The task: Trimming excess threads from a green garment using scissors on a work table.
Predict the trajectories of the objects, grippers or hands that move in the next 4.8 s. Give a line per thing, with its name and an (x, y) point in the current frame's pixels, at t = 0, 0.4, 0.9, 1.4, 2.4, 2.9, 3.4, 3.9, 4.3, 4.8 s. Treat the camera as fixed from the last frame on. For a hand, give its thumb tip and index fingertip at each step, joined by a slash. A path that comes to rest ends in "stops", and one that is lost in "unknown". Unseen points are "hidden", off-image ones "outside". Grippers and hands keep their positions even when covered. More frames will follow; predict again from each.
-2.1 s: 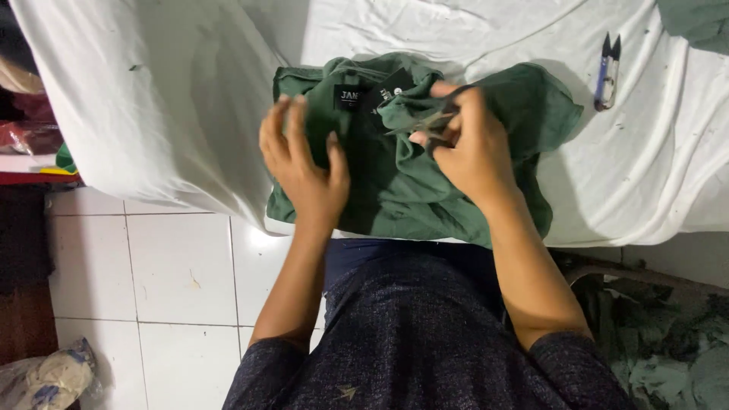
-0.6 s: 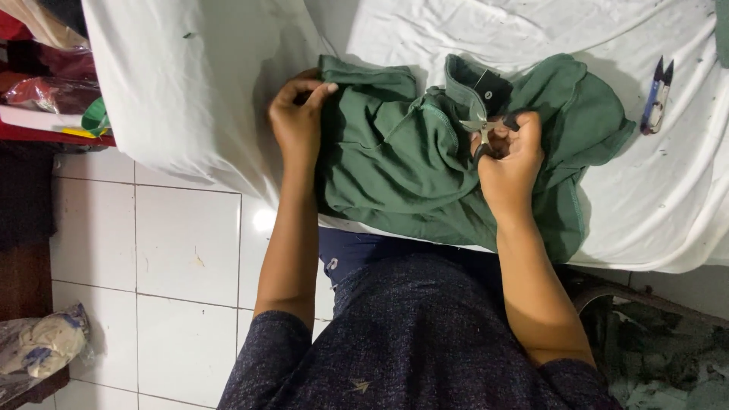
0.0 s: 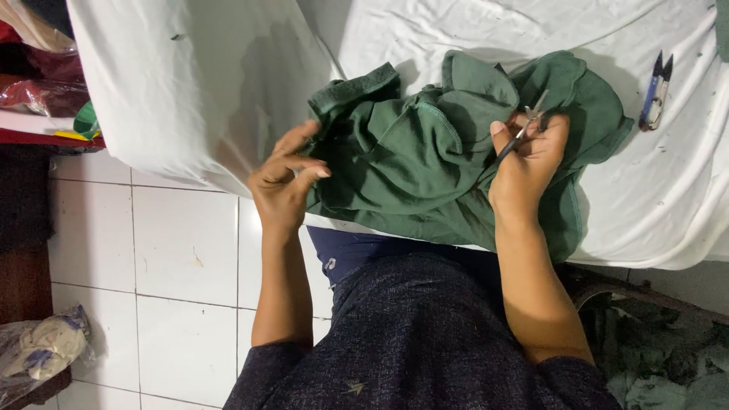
green shirt: (450, 150) (447, 149) (448, 155) (455, 156) (461, 67) (438, 110) (449, 36) (447, 42) (453, 62) (453, 61)
black-handled scissors: (525, 129) (548, 130) (546, 125) (648, 79) (523, 87) (480, 89) (600, 18) (475, 118) (558, 181) (480, 179)
left hand: (337, 167)/(327, 164) (389, 285)/(394, 258) (422, 134)/(422, 82) (351, 47)/(348, 58) (310, 3)/outside (379, 133)/(377, 90) (326, 22)/outside (366, 94)/(356, 88) (299, 141)/(285, 144) (399, 125)/(393, 113)
right hand: (500, 121)/(530, 125) (516, 118)/(544, 125) (506, 132)/(532, 119) (599, 66)/(654, 55) unknown

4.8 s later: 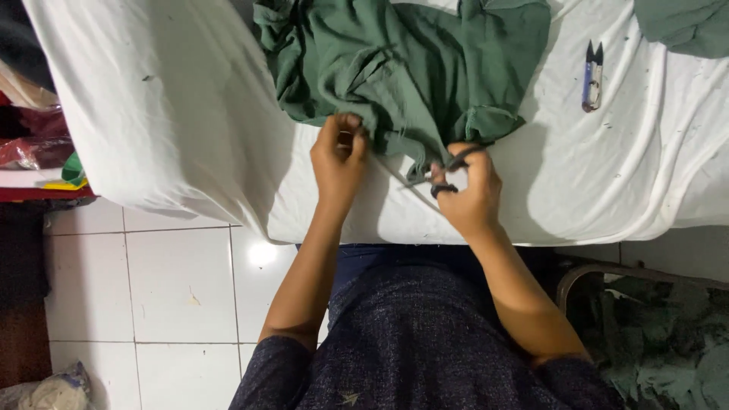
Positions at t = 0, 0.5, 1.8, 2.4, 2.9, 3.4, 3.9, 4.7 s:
green shirt: (401, 71) (405, 84) (402, 98) stops
black-handled scissors: (444, 173) (462, 192) (447, 182) (433, 149) (394, 141) (431, 109) (448, 96) (440, 102)
left hand: (362, 134)/(354, 122) (363, 147)/(349, 114) (324, 138)/(322, 136) (326, 139)/(333, 135) (341, 128)/(340, 130) (368, 128)/(349, 115) (354, 119)/(353, 121) (335, 137)/(330, 125)
right hand: (440, 166)/(452, 152) (437, 179)/(462, 181) (416, 190)/(434, 152) (403, 152)/(422, 131) (387, 137)/(407, 129) (423, 117)/(445, 104) (433, 108)/(459, 101) (432, 111)/(456, 103)

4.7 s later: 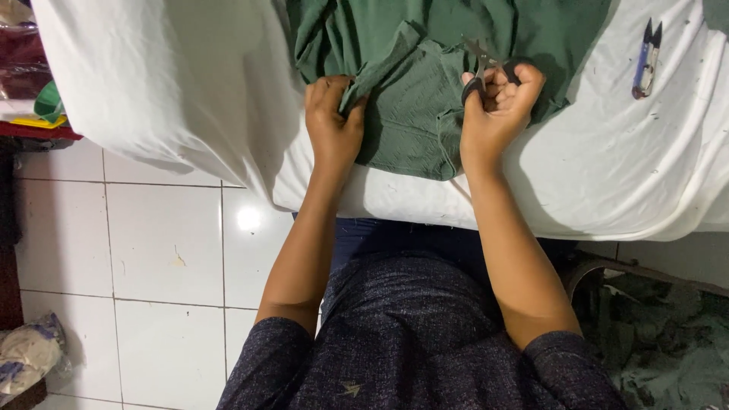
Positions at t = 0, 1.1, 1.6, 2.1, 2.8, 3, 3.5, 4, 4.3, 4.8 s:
black-handled scissors: (485, 68) (466, 117) (438, 140) (421, 149) (416, 145) (419, 145) (400, 141) (412, 135) (447, 120) (444, 111)
left hand: (358, 97)/(355, 83) (359, 111)/(325, 88) (358, 111)/(342, 90) (379, 121)/(341, 83) (379, 120)/(342, 86) (380, 120)/(343, 87) (380, 119)/(343, 85) (383, 117)/(350, 88) (384, 117)/(349, 89) (377, 111)/(347, 92)
right hand: (473, 79)/(505, 71) (431, 129)/(463, 99) (406, 135)/(438, 124) (422, 157)/(444, 151) (423, 149)/(441, 151) (425, 148)/(442, 152) (392, 131)/(406, 127) (410, 117)/(417, 125) (426, 105)/(451, 110) (431, 105)/(458, 108)

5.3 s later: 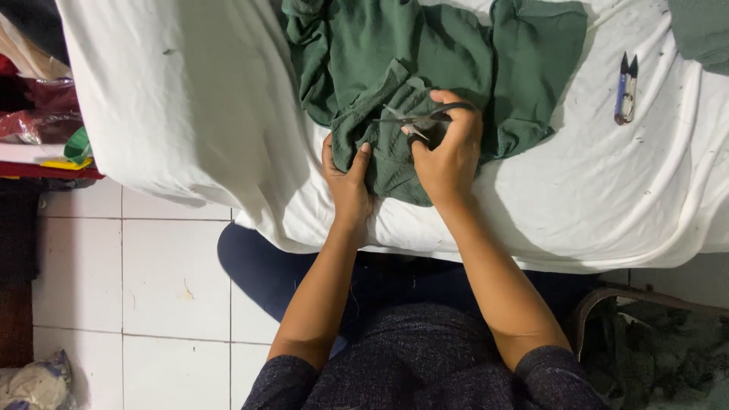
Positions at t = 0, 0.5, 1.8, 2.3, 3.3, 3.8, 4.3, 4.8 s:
green shirt: (424, 84) (426, 79) (429, 70) (425, 65) (426, 69) stops
black-handled scissors: (421, 121) (467, 118) (506, 140) (444, 155) (457, 143) (463, 123) (464, 134) (411, 144)
left hand: (370, 141)/(349, 128) (359, 144)/(340, 130) (420, 86)/(420, 83) (383, 122)/(389, 101) (372, 125)/(370, 117) (398, 121)/(394, 124) (392, 133)/(391, 127) (397, 135)/(388, 122)
right hand: (414, 119)/(439, 102) (454, 113)/(486, 108) (461, 140)/(513, 100) (413, 162)/(434, 141) (416, 155)/(435, 137) (442, 138)/(444, 122) (426, 139)/(449, 119) (397, 130)/(414, 122)

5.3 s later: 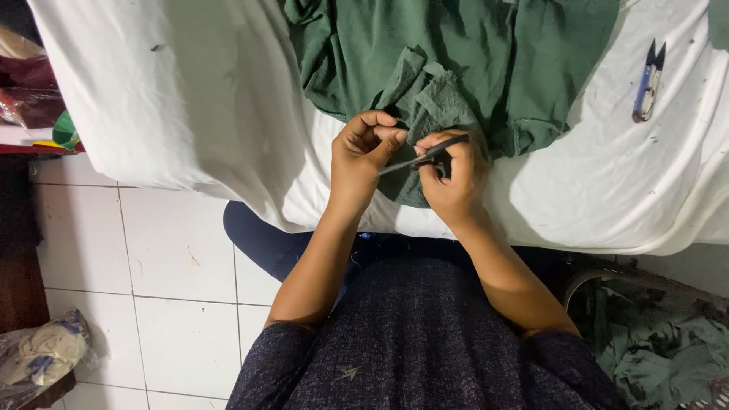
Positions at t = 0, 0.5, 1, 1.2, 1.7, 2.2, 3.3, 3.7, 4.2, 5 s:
black-handled scissors: (424, 157) (441, 187) (447, 128) (460, 123) (452, 94) (466, 96) (498, 97) (457, 148) (473, 128) (488, 155)
left hand: (406, 133)/(394, 122) (401, 132)/(390, 120) (371, 102)/(360, 95) (352, 90)/(352, 88) (390, 114)/(378, 107) (408, 100)/(410, 95) (371, 120)/(351, 102) (352, 102)/(345, 98) (350, 107)/(343, 100) (398, 162)/(404, 159)
right hand: (418, 140)/(433, 143) (419, 190)/(435, 181) (439, 130)/(467, 123) (446, 125)/(480, 117) (436, 92)/(465, 86) (446, 98)/(484, 91) (478, 91)/(511, 93) (441, 119)/(461, 128) (456, 121)/(470, 118) (455, 136)/(494, 138)

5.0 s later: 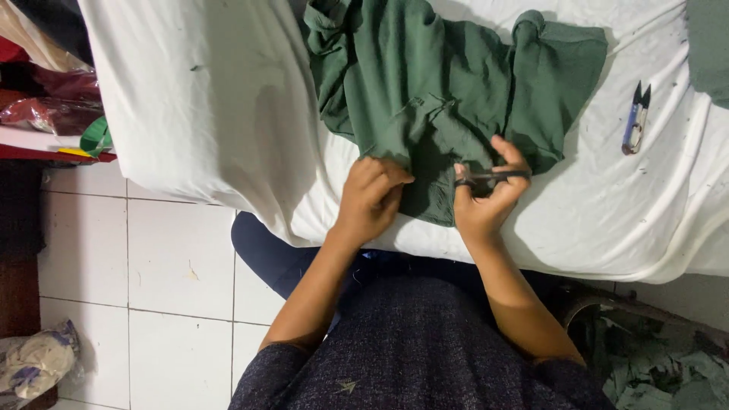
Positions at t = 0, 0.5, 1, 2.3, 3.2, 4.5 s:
black-handled scissors: (487, 177) (444, 194) (429, 116) (459, 134) (473, 137) (410, 150)
left hand: (404, 180)/(410, 178) (335, 151)/(340, 146) (377, 147)/(378, 134) (431, 120)/(422, 104) (436, 126)/(421, 106) (383, 169)/(357, 149)
right hand: (457, 159)/(493, 161) (432, 180)/(451, 179) (430, 117)/(447, 106) (458, 166)/(481, 159) (457, 154)/(484, 153) (396, 172)/(425, 152)

